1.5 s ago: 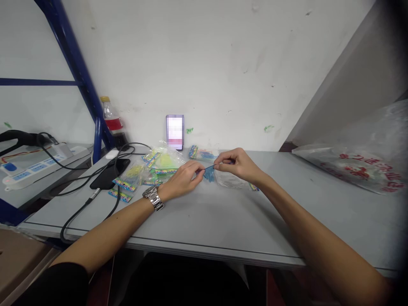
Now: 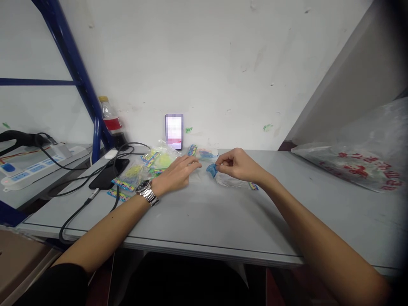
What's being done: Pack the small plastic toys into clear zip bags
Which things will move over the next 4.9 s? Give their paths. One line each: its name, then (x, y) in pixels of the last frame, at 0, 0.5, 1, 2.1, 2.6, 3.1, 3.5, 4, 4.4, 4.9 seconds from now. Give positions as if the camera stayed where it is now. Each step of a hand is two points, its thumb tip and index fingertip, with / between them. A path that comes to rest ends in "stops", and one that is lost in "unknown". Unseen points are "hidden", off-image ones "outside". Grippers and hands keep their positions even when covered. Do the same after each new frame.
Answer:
blue sticky hand toy: (212, 170) (215, 165) (216, 161) (197, 175) (199, 176) (195, 177) (199, 179) (200, 177) (195, 178) (198, 179)
left hand: (186, 171)/(202, 168) (193, 173)/(195, 175) (193, 177)/(196, 180) (200, 187)/(203, 168) (201, 188)/(200, 161) (200, 189)/(199, 155) (200, 189)/(199, 156) (201, 189)/(198, 155) stops
right hand: (218, 169)/(219, 175) (224, 164)/(226, 170) (220, 159)/(221, 164) (201, 174)/(204, 181) (203, 172)/(209, 178) (201, 177)/(205, 182) (207, 180)/(215, 182) (201, 174)/(207, 180) (198, 178)/(208, 182) (206, 181)/(212, 182)

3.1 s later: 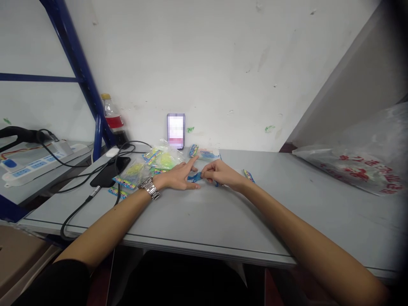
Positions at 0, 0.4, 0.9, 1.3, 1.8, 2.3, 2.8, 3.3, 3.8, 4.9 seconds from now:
blue sticky hand toy: (196, 177) (200, 178) (201, 177) (196, 177) (199, 178) (200, 179) stops
left hand: (201, 188)/(201, 155) (201, 189)/(200, 156) (202, 189)/(200, 154) (202, 190)/(198, 152) (202, 191)/(198, 152) (202, 189)/(207, 169) (201, 188)/(208, 176) (202, 187)/(208, 181) (202, 187)/(209, 180) (202, 189)/(201, 164)
right hand: (202, 177)/(206, 182) (208, 180)/(217, 181) (202, 174)/(208, 180) (199, 178)/(209, 182) (207, 181)/(213, 182) (208, 180)/(213, 181) (210, 178)/(211, 178) (218, 161)/(216, 161) (215, 162)/(205, 155) (215, 174)/(193, 167)

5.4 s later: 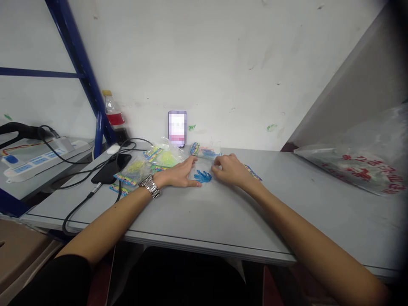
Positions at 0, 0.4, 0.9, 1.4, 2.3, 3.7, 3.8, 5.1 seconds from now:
blue sticky hand toy: (204, 177) (204, 173) (204, 161) (201, 160) (202, 159) (202, 158) (202, 158) (202, 169)
small clear plastic sheet: (203, 178) (204, 174) (204, 161) (201, 160) (202, 160) (202, 161) (202, 161) (201, 172)
left hand: (203, 188)/(200, 161) (202, 184)/(201, 156) (197, 158)/(194, 156) (192, 157)/(191, 156) (192, 156)/(191, 153) (198, 159)/(193, 154) (197, 159)/(192, 154) (205, 164)/(201, 167)
right hand: (216, 168)/(214, 169) (213, 168)/(211, 170) (212, 160)/(217, 158) (209, 161)/(213, 158) (214, 158)/(215, 157) (207, 159)/(211, 156) (207, 159)/(211, 156) (201, 165)/(204, 167)

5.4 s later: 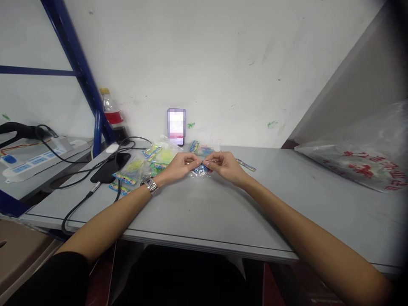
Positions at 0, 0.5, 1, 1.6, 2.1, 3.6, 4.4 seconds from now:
blue sticky hand toy: (202, 167) (202, 159) (202, 157) (202, 157) (201, 161) (207, 156) (206, 158)
clear zip bag with colorful header: (244, 167) (244, 167) (244, 167) (244, 167) (244, 167) (208, 179) (204, 178)
small clear plastic sheet: (201, 170) (203, 165) (202, 161) (202, 161) (201, 164) (208, 158) (207, 158)
left hand: (204, 161)/(201, 167) (205, 159)/(201, 162) (204, 160)/(197, 164) (200, 155)/(194, 161) (202, 156)/(197, 160) (199, 173)/(208, 176) (199, 176)/(200, 178)
right hand: (200, 164)/(204, 166) (203, 161)/(206, 162) (204, 161)/(211, 163) (205, 159)/(209, 161) (204, 160)/(207, 162) (210, 150)/(216, 159) (211, 151)/(215, 158)

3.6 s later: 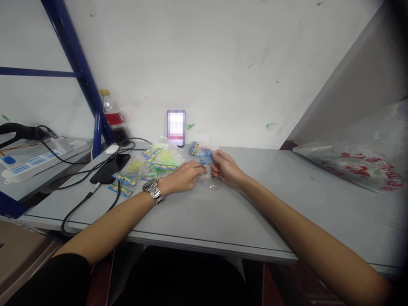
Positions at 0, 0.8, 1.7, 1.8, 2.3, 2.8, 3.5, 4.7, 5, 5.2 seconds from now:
blue sticky hand toy: (207, 157) (206, 158) (213, 156) (213, 157) (212, 157) (210, 154) (213, 151) (209, 161) (212, 158) (212, 158)
clear zip bag with colorful header: (207, 180) (203, 179) (206, 176) (206, 176) (207, 176) (205, 172) (201, 172) stops
small clear plastic sheet: (207, 159) (206, 159) (213, 158) (214, 158) (212, 159) (211, 155) (214, 152) (211, 161) (214, 156) (214, 157)
left hand: (199, 174)/(208, 176) (199, 177)/(199, 179) (209, 185)/(205, 183) (209, 185)/(205, 183) (205, 178)/(201, 183) (206, 175)/(203, 177) (202, 178)/(202, 163) (202, 177)/(202, 153) stops
right hand: (209, 151)/(216, 159) (210, 152)/(214, 159) (217, 150)/(220, 157) (217, 152)/(221, 158) (215, 153)/(219, 158) (214, 147)/(218, 155) (218, 143)/(220, 153) (210, 155)/(216, 157) (206, 158)/(212, 155) (206, 162)/(213, 154)

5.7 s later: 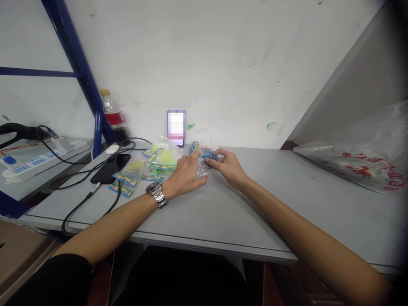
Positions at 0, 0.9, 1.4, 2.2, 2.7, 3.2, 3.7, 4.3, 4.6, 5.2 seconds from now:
blue sticky hand toy: (209, 157) (205, 164) (205, 170) (202, 169) (200, 169) (201, 174) (201, 170) (201, 172) stops
clear zip bag with colorful header: (202, 171) (203, 170) (203, 173) (201, 173) (202, 176) (199, 178) (199, 176) (201, 175) (200, 176) (197, 179)
small clear plastic sheet: (211, 157) (205, 164) hidden hidden hidden hidden hidden hidden hidden hidden
left hand: (205, 176)/(202, 153) (205, 177)/(205, 154) (204, 176)/(205, 155) (205, 173)/(202, 151) (209, 168)/(202, 149) (196, 156)/(196, 159) (191, 157)/(192, 153) (193, 157)/(193, 157) (192, 159)/(194, 158) (201, 159)/(192, 161)
right hand: (203, 159)/(213, 158) (206, 159)/(210, 164) (200, 169)/(204, 168) (205, 163)/(207, 157) (208, 156)/(208, 158) (207, 159)/(206, 156) (211, 158)/(211, 157) (214, 160)/(212, 159) (214, 160)/(211, 161) (202, 161)/(212, 167)

